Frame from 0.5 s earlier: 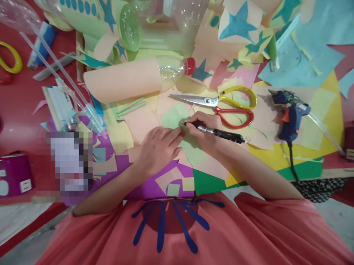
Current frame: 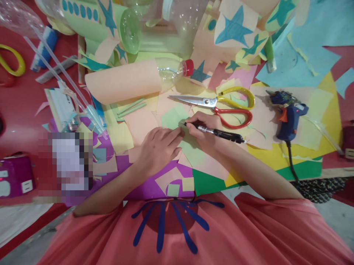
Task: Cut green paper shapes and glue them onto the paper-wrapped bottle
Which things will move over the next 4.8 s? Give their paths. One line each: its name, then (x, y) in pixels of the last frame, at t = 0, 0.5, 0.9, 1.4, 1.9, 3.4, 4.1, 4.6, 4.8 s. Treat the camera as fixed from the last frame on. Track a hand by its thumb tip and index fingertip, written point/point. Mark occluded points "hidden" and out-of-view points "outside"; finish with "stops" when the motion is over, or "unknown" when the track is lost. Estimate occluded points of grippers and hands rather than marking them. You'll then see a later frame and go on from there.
black marker pen: (213, 132) (213, 132) (215, 132) (218, 131) (221, 131) (217, 126) (202, 125) stops
right hand: (183, 126)/(184, 129) (183, 125)/(185, 129) (186, 123)/(189, 128) (190, 122)/(193, 128) (193, 123)/(196, 128) (183, 121)/(185, 126) (173, 124)/(176, 131) stops

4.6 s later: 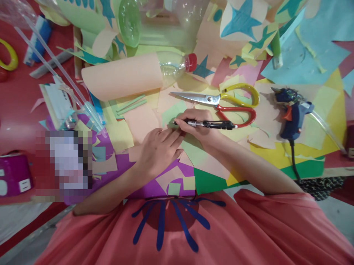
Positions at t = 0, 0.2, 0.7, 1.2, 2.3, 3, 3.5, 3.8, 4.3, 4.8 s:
black marker pen: (203, 124) (203, 124) (208, 122) (208, 122) (215, 119) (213, 118) (214, 117) (214, 117) (203, 132) (203, 130)
right hand: (174, 122)/(178, 130) (174, 122)/(178, 131) (177, 118)/(181, 127) (178, 118)/(183, 127) (184, 115)/(191, 124) (184, 115)/(191, 124) (184, 116)/(193, 125) (185, 115)/(192, 124) (187, 115)/(178, 113) (190, 120)/(179, 111)

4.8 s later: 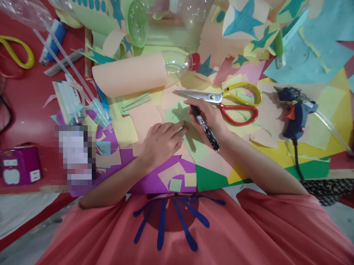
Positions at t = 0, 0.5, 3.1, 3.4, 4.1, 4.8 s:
black marker pen: (205, 127) (215, 126) (177, 137) stops
scissors with red and yellow handles: (216, 99) (216, 99) (204, 155) (204, 153) stops
small light green paper shape: (178, 117) (182, 125) (170, 119) (176, 124) stops
left hand: (179, 136)/(185, 129) (185, 132)/(179, 133) (168, 119)/(162, 133) (175, 127)/(166, 142) (174, 125)/(166, 143) (172, 126)/(167, 142)
right hand: (192, 117)/(182, 108) (188, 117)/(188, 102) (211, 170)/(193, 163) (211, 163)/(196, 167) stops

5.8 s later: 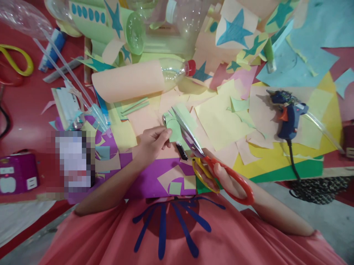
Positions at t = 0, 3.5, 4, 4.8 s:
scissors with red and yellow handles: (200, 155) (208, 154) (207, 155) (215, 150)
small light green paper shape: (174, 130) (170, 124) (168, 124) (151, 117)
left hand: (170, 132)/(166, 147) (167, 126)/(167, 137) (161, 122)/(162, 137) (145, 113)/(142, 124)
right hand: (212, 165)/(197, 172) (219, 168)/(197, 161) (217, 171)/(197, 162) (225, 161)/(206, 160)

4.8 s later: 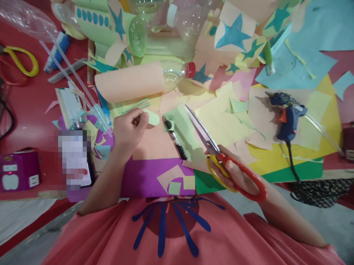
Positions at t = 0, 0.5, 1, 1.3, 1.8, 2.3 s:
scissors with red and yellow handles: (214, 150) (218, 148) (223, 144) (224, 143) (218, 149) (205, 150)
left hand: (146, 114)/(142, 124) (169, 129)/(168, 119) (164, 124)/(166, 119) (165, 116)/(166, 119) (173, 115)/(162, 107) (179, 122)/(166, 108)
right hand: (224, 161)/(206, 160) (227, 159)/(207, 156) (232, 157)/(215, 156) (235, 154)/(215, 154) (235, 161)/(207, 158) (214, 158)/(195, 160)

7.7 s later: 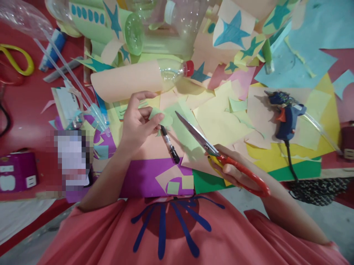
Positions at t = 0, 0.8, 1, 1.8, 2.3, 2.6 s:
scissors with red and yellow handles: (212, 151) (212, 107) stops
small light green paper shape: hidden (144, 115) (144, 115) (144, 115) (142, 110) (176, 120)
small light green paper shape: (161, 118) (156, 117) (181, 128) (191, 112) (191, 112) (180, 129)
left hand: (167, 114)/(154, 98) (166, 111)/(154, 114) (185, 129)/(174, 132) (147, 129)/(150, 114) (142, 116)/(143, 106) (173, 128)/(173, 115)
right hand: (220, 167)/(204, 162) (211, 113)/(206, 110) (182, 130)/(180, 122) (194, 123)/(189, 119) (195, 124)/(190, 119) (186, 143)/(170, 131)

